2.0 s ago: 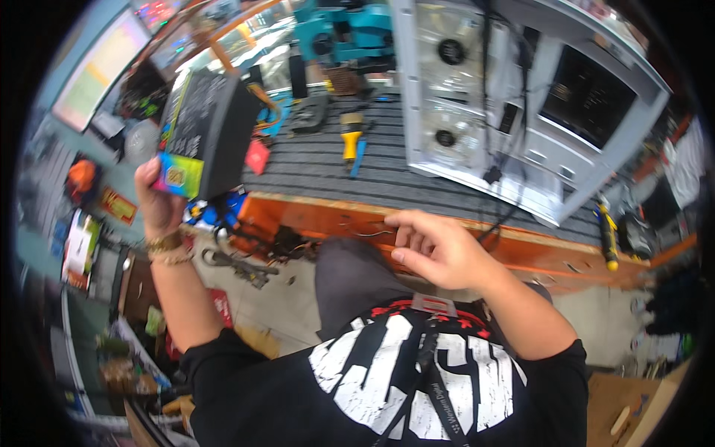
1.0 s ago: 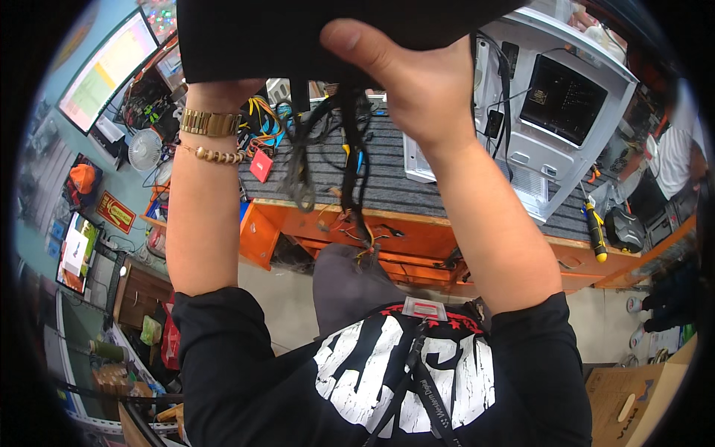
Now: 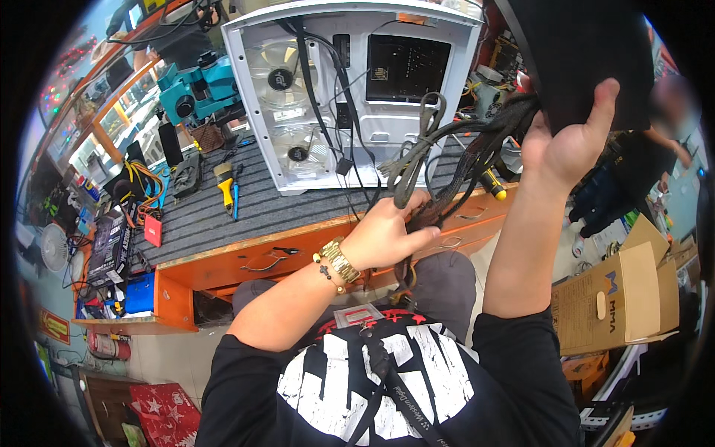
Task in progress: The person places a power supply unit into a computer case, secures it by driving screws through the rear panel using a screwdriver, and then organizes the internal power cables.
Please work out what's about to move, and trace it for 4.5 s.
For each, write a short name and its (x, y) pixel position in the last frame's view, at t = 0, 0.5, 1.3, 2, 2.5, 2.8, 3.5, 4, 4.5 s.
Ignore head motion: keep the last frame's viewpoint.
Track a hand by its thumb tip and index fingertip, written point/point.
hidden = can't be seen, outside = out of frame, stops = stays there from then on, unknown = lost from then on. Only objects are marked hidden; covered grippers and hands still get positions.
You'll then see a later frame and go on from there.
black power supply unit with cables: (581, 58) (532, 177) (458, 215) (406, 198) (399, 184) (397, 176) (390, 171) (386, 169) (347, 188)
left hand: (434, 235)/(427, 210) (369, 235)/(394, 204) (290, 243)/(301, 223) (233, 240)/(253, 223) (240, 233)/(257, 217) (261, 242)/(272, 222) (362, 187)/(359, 168) (343, 173)/(340, 163) (313, 176)/(318, 182)
right hand: (614, 87)/(589, 56) (552, 198)/(531, 180) (473, 241)/(449, 231) (412, 217)/(397, 215) (408, 187)/(396, 196) (407, 170)/(397, 180) (407, 175)/(395, 187) (422, 167)/(431, 144) (406, 183)/(419, 161)

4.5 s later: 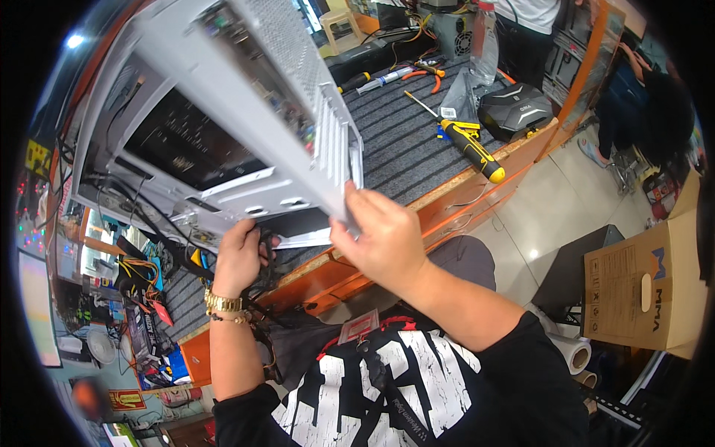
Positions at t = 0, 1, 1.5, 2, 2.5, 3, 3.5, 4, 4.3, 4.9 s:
black power supply unit with cables: (299, 222) (281, 240) hidden hidden hidden hidden hidden hidden hidden hidden
yellow and black screwdriver: (466, 144) (456, 134) (413, 157) stops
clear cable tie bag with blue and yellow label: (459, 108) (459, 108) (455, 102) (441, 94) (430, 98) stops
left hand: (256, 229)/(266, 230) (254, 245)/(248, 234) (262, 255)/(258, 234) (265, 262)/(267, 237) (265, 262)/(268, 240) (268, 262)/(271, 243) (266, 258)/(268, 238) (270, 263)/(273, 244) (270, 263)/(273, 246) (270, 264)/(271, 240)
right hand: (340, 222)/(349, 184) (461, 161)/(468, 137) (417, 147)/(432, 141) (424, 133)/(419, 122) (485, 99)/(482, 97) (471, 89)/(477, 87) (386, 98)/(386, 97) (494, 89)/(493, 88) (487, 92)/(489, 88) (396, 88)/(396, 87)

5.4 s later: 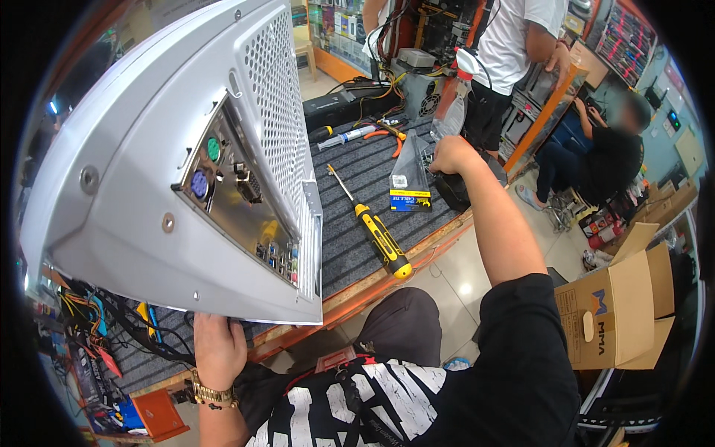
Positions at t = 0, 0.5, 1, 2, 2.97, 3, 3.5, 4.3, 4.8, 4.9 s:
yellow and black screwdriver: (377, 230) (377, 230) (377, 230) (377, 230) (377, 230) (377, 230) (377, 230) (392, 239) (386, 385) (387, 392)
small silver screws: hidden hidden hidden hidden hidden hidden hidden (345, 151) (322, 319) (338, 318)
left hand: (230, 326)/(226, 301) (230, 324)/(227, 299) (230, 324)/(226, 299) (230, 324)/(227, 297) (231, 320)/(227, 294) (231, 320)/(227, 294) (231, 319)/(228, 295) (224, 339)/(216, 317) (320, 340)/(313, 308) (339, 360)/(328, 331)
right hand: (432, 168)/(440, 162) (422, 161)/(430, 155) (424, 165)/(425, 160) (370, 157)/(372, 155) (417, 164)/(417, 157) (417, 164)/(417, 157) (417, 150)/(421, 145) (353, 181)/(355, 176) (369, 358)/(371, 358) (368, 356)/(367, 355)

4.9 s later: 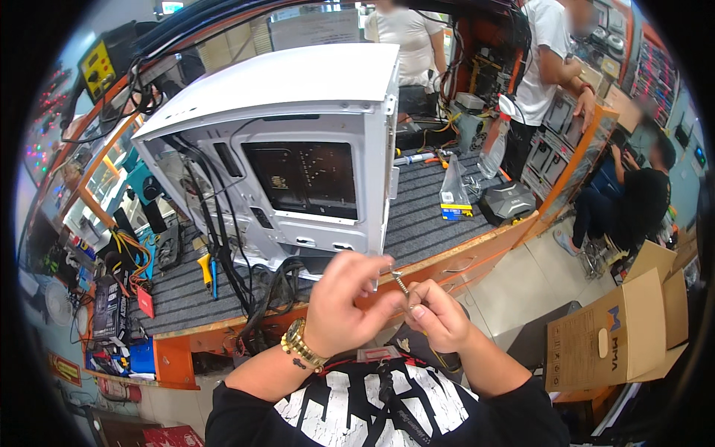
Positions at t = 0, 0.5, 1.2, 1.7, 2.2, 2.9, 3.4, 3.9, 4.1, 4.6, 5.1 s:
black power supply unit with cables: (313, 263) (313, 263) (313, 263) (313, 263) (313, 263) (313, 263) (336, 265) (324, 268) (309, 265) (366, 233) (361, 238)
white computer case: (281, 173) (281, 173) (281, 173) (281, 173) (281, 173) (281, 173) (281, 173) (279, 174) (281, 166) (300, 159) (293, 156)
yellow and black screwdriver: (427, 330) (416, 346) (405, 329) (403, 325) (405, 325) (435, 302) (456, 269) (456, 258) (448, 249) (402, 190) (395, 192)
small silver screws: (395, 274) (360, 286) (354, 299) (356, 298) (385, 262) (416, 234) (465, 214) (441, 165) (438, 153) (404, 116) (396, 120)
left hand: (395, 293)/(394, 265) (381, 322)/(383, 313) (340, 294)/(340, 290) (346, 295)/(344, 293) (399, 345)/(400, 323) (422, 324)/(417, 306) (304, 278)/(296, 253) (288, 265)/(288, 260) (284, 266)/(283, 265) (289, 259)/(299, 254) (281, 251)/(290, 260)
right hand: (413, 309)/(412, 310) (394, 315)/(387, 318) (394, 330)/(385, 327) (391, 324)/(385, 323) (396, 305)/(395, 306) (448, 324)/(425, 289) (466, 275)/(445, 266) (464, 263)/(453, 259) (459, 251)/(447, 248) (398, 195)/(395, 197) (391, 195)/(386, 200)

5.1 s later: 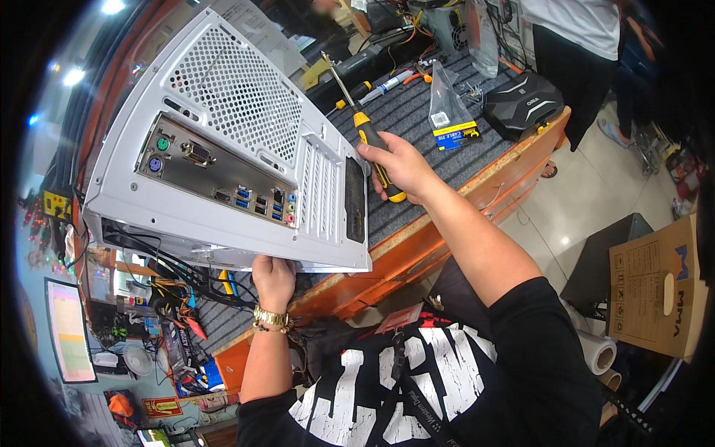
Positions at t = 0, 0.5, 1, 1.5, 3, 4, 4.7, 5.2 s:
black power supply unit with cables: (354, 201) (353, 209) (347, 216) (338, 223) (336, 220) (348, 217) (350, 216) (361, 216)
white computer case: (229, 162) (229, 167) (229, 180) (224, 190) stops
yellow and black screwdriver: (370, 139) (374, 141) (414, 139) (449, 169) (468, 272) (466, 268) (468, 267) (485, 264)
small silver screws: (327, 59) (336, 58) (368, 71) (364, 119) (378, 262) (378, 258) (378, 261) (393, 261)
left hand: (277, 246)/(288, 251) (275, 250)/(282, 256) (271, 266)/(275, 267) (268, 263)/(269, 260) (274, 258)/(275, 255) (270, 264)/(271, 260) (271, 265)/(272, 260) (286, 260)/(295, 262)
right hand: (360, 147)/(361, 153) (368, 143)/(363, 152) (408, 153)/(407, 153) (459, 193)/(464, 176) (490, 293)/(494, 261) (493, 287)/(494, 258) (492, 287)/(493, 258) (505, 288)/(508, 252)

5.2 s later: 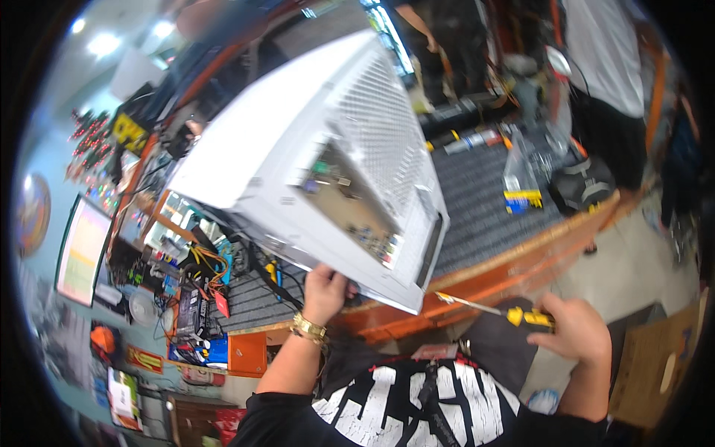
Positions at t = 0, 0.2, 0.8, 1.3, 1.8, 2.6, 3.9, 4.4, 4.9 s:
black power supply unit with cables: (429, 250) (361, 283) (361, 283) (361, 283) (361, 283) (361, 283) (361, 283) (361, 283) (428, 251)
yellow and black screwdriver: (522, 317) (522, 334) (463, 341) (460, 341) (460, 340) (469, 338) (473, 336) (527, 321) (551, 256)
small silver screws: (445, 297) (436, 316) (381, 333) (381, 329) (378, 320) (378, 316) (390, 323) (437, 292) (471, 213)
left hand: (345, 270)/(353, 275) (340, 277)/(337, 272) (373, 338)/(377, 328) (373, 329)/(378, 322) (368, 316)/(375, 314) (368, 317)/(370, 309) (378, 324)/(380, 321) (336, 298)/(342, 281) (331, 294)/(325, 268)
right hand: (532, 342)/(543, 311) (530, 361)/(538, 328) (476, 363)/(480, 334) (472, 365)/(476, 335) (470, 364)/(474, 335) (477, 363)/(481, 331) (482, 363)/(487, 333) (533, 350)/(543, 319) (559, 284)/(569, 256)

